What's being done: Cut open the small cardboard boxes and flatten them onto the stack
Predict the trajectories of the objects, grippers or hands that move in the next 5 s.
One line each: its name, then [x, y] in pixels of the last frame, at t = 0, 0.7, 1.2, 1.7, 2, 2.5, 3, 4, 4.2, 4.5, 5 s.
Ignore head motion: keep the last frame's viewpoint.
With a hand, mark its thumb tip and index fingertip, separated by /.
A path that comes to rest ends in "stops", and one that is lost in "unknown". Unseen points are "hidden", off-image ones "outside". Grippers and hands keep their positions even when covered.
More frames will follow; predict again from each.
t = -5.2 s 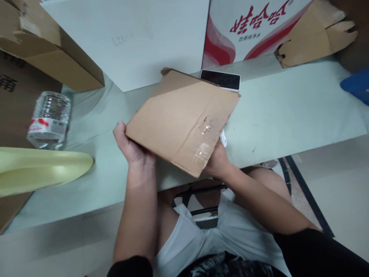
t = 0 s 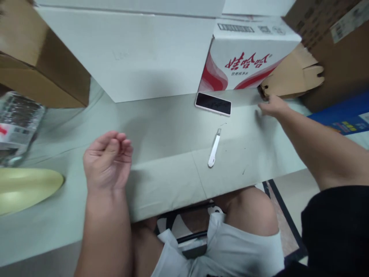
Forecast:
small brown cardboard box: [43, 62] [43, 62] [64, 73] [135, 156] [152, 155] [154, 143] [154, 153] [184, 127] [188, 138] [176, 145] [178, 142]
left hand: [119, 130]/[115, 137] [116, 156]/[122, 155] [24, 165]/[25, 159] outside/[17, 142] [26, 149]/[65, 135] [64, 145]/[78, 142] [106, 140]/[104, 128] unknown

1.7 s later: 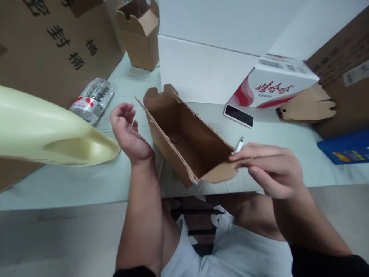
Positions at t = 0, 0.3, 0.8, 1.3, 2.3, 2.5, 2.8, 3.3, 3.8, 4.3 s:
small brown cardboard box: [184, 138] [189, 144] [189, 135] [188, 143] [219, 126] [218, 136] [206, 141] [207, 139] stops
white utility knife: [238, 146] [238, 146] [238, 146] [238, 146] [238, 146] [238, 146] [238, 146] [240, 149] [280, 149] [284, 179]
left hand: [121, 117]/[129, 109] [141, 113]/[161, 110] [163, 115]/[165, 116] [180, 119]/[177, 112] unknown
right hand: [243, 165]/[233, 175] [250, 167]/[244, 170] [234, 160]/[229, 150] [230, 170]/[228, 160] [257, 163]/[248, 139] [253, 154]/[239, 146] [239, 159]/[224, 148] [235, 147]/[233, 142] [267, 142]/[262, 135] [255, 166]/[248, 165]

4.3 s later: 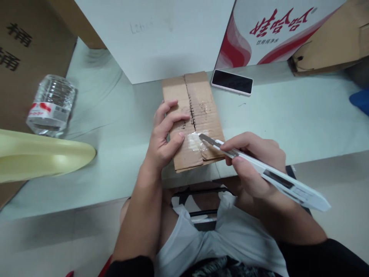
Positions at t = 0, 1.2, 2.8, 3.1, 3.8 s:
small brown cardboard box: [193, 121] [192, 121] [195, 121] [199, 120] [190, 102]
white utility knife: [268, 174] [256, 172] [303, 169] [245, 145] [228, 140]
left hand: [185, 138]/[188, 120] [185, 137]/[187, 119] [182, 137]/[183, 113] [208, 178]/[200, 121] [157, 130]/[163, 113]
right hand: [228, 158]/[221, 156] [219, 155]/[213, 155] [256, 151]/[241, 147] [213, 152]/[222, 125] [200, 158]/[214, 120]

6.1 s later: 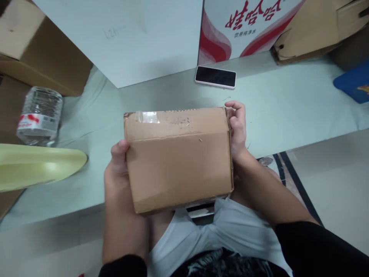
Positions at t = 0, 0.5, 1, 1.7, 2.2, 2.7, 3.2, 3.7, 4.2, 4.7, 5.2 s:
small brown cardboard box: [180, 158] [174, 157] [161, 130] [157, 120] [167, 116] [146, 131] [154, 142] outside [310, 32] stops
left hand: [126, 134]/[154, 130] [126, 131]/[142, 130] [106, 114]/[126, 111] [96, 115]/[114, 112] [113, 118]/[132, 116] [76, 135]/[90, 139] [55, 128]/[96, 111] [60, 130]/[107, 109] [77, 118]/[118, 104] [53, 119]/[88, 131] [35, 130]/[50, 123]

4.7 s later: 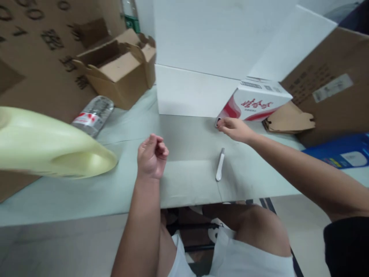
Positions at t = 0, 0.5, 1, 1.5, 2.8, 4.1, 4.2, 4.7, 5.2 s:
small brown cardboard box: [115, 73] [126, 74] [157, 121] [190, 159] [177, 131] [188, 161] [189, 162] [189, 162] [186, 163]
left hand: [156, 129]/[158, 141] [136, 132]/[137, 129] [95, 144]/[107, 148] [162, 137]/[162, 132] [187, 126]/[190, 140] [194, 148]/[184, 136] [192, 149]/[184, 138] [190, 152]/[183, 139] [187, 152]/[182, 137]
right hand: [219, 130]/[218, 128] [108, 95]/[100, 92] [174, 142]/[176, 154] [238, 190]/[224, 182] [231, 169]/[215, 147] [224, 180]/[213, 175] [225, 179]/[213, 175] [226, 180]/[215, 175] [219, 163]/[219, 154]

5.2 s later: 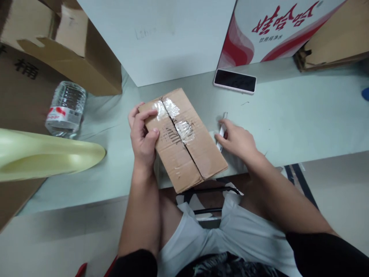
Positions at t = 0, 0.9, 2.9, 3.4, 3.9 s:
small brown cardboard box: [182, 140] [208, 153] hidden [174, 123] [180, 112]
white utility knife: [221, 134] [252, 140] [223, 125] hidden hidden
left hand: [159, 133]/[155, 114] [190, 142]/[188, 120] unknown
right hand: [219, 134]/[220, 123] [206, 123]/[205, 118] [222, 125]/[213, 117] [226, 135]/[209, 118] [211, 131]/[223, 116]

